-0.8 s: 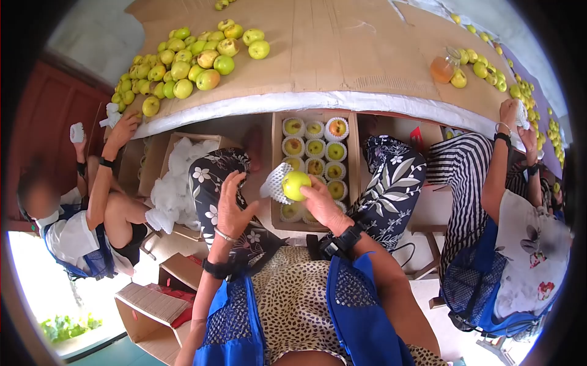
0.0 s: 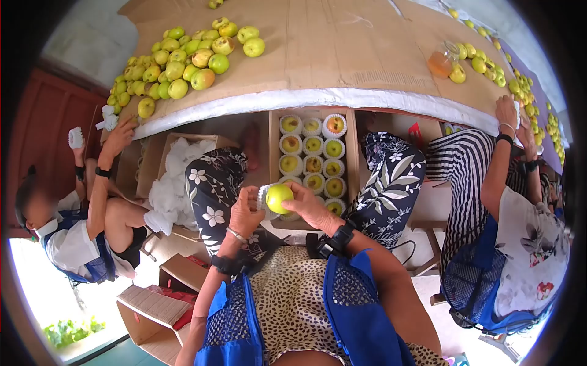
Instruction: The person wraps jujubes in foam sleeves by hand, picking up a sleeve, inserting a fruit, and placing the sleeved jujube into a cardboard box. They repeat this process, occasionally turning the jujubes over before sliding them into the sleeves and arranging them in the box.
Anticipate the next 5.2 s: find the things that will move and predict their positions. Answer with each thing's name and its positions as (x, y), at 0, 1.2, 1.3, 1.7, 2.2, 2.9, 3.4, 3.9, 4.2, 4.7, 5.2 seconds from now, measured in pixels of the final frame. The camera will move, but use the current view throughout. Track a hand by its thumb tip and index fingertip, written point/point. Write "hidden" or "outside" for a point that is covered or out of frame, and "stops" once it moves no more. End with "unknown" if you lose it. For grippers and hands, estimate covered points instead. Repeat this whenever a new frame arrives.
yellow-green jujube: (280, 199) (290, 189) (289, 189) (273, 198) (272, 197) (284, 181) (286, 175) (287, 182) (281, 187) (280, 192) (281, 195)
white foam net sleeve: (264, 196) (278, 183) (282, 183) (271, 186) (272, 187) (278, 170) (281, 169) (280, 178) (277, 186) (281, 192) (282, 196)
left hand: (260, 205)/(257, 190) (276, 198)/(272, 192) (281, 199)/(276, 193) (274, 199)/(262, 183) (272, 200)/(263, 180) (279, 195)/(276, 171) (279, 197)/(277, 191) (281, 201)/(278, 191) (252, 172)/(254, 159) (259, 170)/(266, 164) (263, 174)/(275, 175)
right hand: (282, 204)/(277, 190) (279, 203)/(294, 174) (279, 201)/(294, 174) (285, 194)/(285, 182) (284, 193)/(281, 188) (280, 196)/(293, 171) (286, 189)/(295, 169) (283, 194)/(290, 172) (280, 198)/(284, 174) (279, 201)/(280, 180) (277, 200)/(280, 183)

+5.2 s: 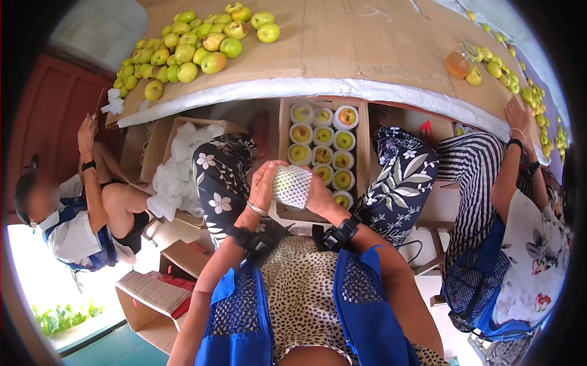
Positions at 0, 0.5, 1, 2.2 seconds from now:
yellow-green jujube: (291, 185) (272, 177) (309, 178) (337, 173)
white foam net sleeve: (292, 186) (272, 178) (306, 180) (334, 175)
left hand: (273, 163)/(285, 164) (257, 157)/(277, 154) (292, 167)/(306, 160) (314, 156)/(332, 150)
right hand: (286, 190)/(290, 172) (329, 162)/(332, 141) (344, 161)/(340, 155) (366, 161)/(365, 155)

